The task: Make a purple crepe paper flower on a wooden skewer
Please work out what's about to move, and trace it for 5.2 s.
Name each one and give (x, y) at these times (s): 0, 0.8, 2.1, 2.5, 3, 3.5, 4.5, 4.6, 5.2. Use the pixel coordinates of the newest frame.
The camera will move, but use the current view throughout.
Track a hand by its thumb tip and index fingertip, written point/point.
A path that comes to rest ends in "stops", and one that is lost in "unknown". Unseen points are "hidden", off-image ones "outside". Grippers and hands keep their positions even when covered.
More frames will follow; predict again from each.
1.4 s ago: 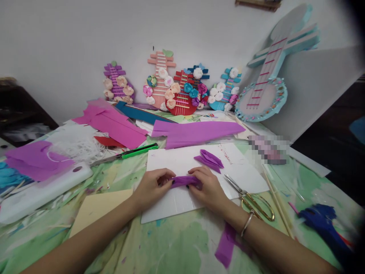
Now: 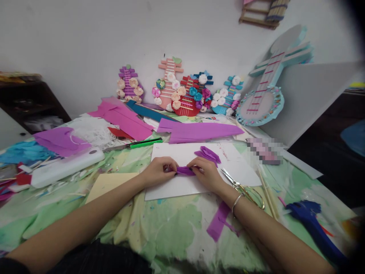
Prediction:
folded purple crepe paper petal: (184, 170) (182, 170) (181, 171) (181, 172) (181, 174) (180, 174) (185, 180) stops
folded purple crepe paper petal: (205, 157) (205, 157) (205, 157) (205, 157) (205, 157) (205, 157) (194, 162) (190, 167) (185, 177)
left hand: (175, 172)/(176, 174) (174, 169)/(178, 166) (172, 169)/(174, 171) (173, 169)/(174, 171) (172, 169)/(175, 168) (172, 171)/(176, 170) (175, 177)/(177, 180) (175, 177)/(178, 181) (178, 175)/(182, 174)
right hand: (194, 167)/(187, 169) (191, 170)/(186, 169) (190, 176)/(187, 174) (192, 176)/(188, 175) (191, 177)/(186, 176) (191, 177)/(188, 179) (201, 164)/(199, 165) (198, 167)/(195, 168) (189, 176)/(188, 182)

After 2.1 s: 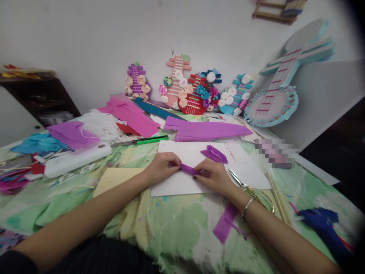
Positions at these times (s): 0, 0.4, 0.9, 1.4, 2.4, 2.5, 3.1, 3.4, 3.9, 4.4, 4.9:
folded purple crepe paper petal: (188, 169) (188, 170) (188, 172) (187, 172) (191, 179) stops
folded purple crepe paper petal: (211, 156) (211, 156) (211, 156) (211, 156) (201, 161) (197, 166) (192, 175) (190, 175) (195, 177) (195, 173) (195, 177)
folded purple crepe paper petal: (217, 153) (217, 153) (217, 153) (217, 153) (217, 153) (217, 153) (217, 153) (217, 153) (217, 153) (215, 153) (195, 164)
left hand: (179, 167)/(180, 169) (179, 167)/(181, 168) (178, 167)/(182, 166) (178, 169)/(182, 168) (181, 174)/(183, 178) (182, 175)/(184, 179) (184, 173)/(188, 172) (185, 173)/(191, 170) (185, 176)/(187, 177) (184, 175)/(187, 177) (185, 174)/(193, 170)
right hand: (196, 174)/(194, 172) (199, 175)/(194, 173) (197, 176)/(193, 175) (198, 176)/(194, 177) (208, 163)/(205, 164) (205, 166)/(202, 167) (195, 174)/(194, 180) (197, 178)/(194, 180) (207, 165)/(204, 164) (220, 158)/(216, 159) (206, 166)/(201, 169)

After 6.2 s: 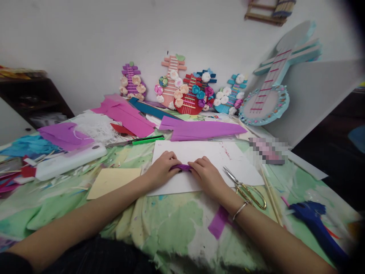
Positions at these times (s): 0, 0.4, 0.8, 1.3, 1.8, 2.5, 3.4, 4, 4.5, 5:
left hand: (180, 167)/(184, 167) (179, 168)/(181, 167) (179, 168)/(180, 168) (176, 167)/(175, 166) (178, 168)/(177, 168) (177, 166)/(182, 158) (180, 171)/(180, 171) (179, 173)/(178, 172) (180, 161)/(184, 159) (181, 171)/(184, 161)
right hand: (192, 169)/(187, 166) (189, 170)/(184, 164) (188, 170)/(184, 165) (191, 168)/(187, 166) (191, 167)/(188, 166) (194, 167)/(191, 159) (193, 170)/(185, 167) (194, 170)/(186, 168) (196, 165)/(190, 161) (194, 170)/(190, 160)

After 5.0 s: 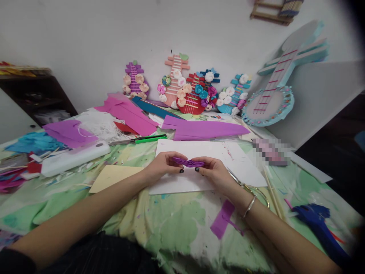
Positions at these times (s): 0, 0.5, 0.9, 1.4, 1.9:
left hand: (184, 171)/(187, 161) (181, 167)/(184, 167) (180, 169)/(184, 168) (181, 168)/(187, 165) (185, 171)/(188, 167)
right hand: (196, 170)/(192, 160) (196, 169)/(192, 165) (195, 170)/(188, 163) stops

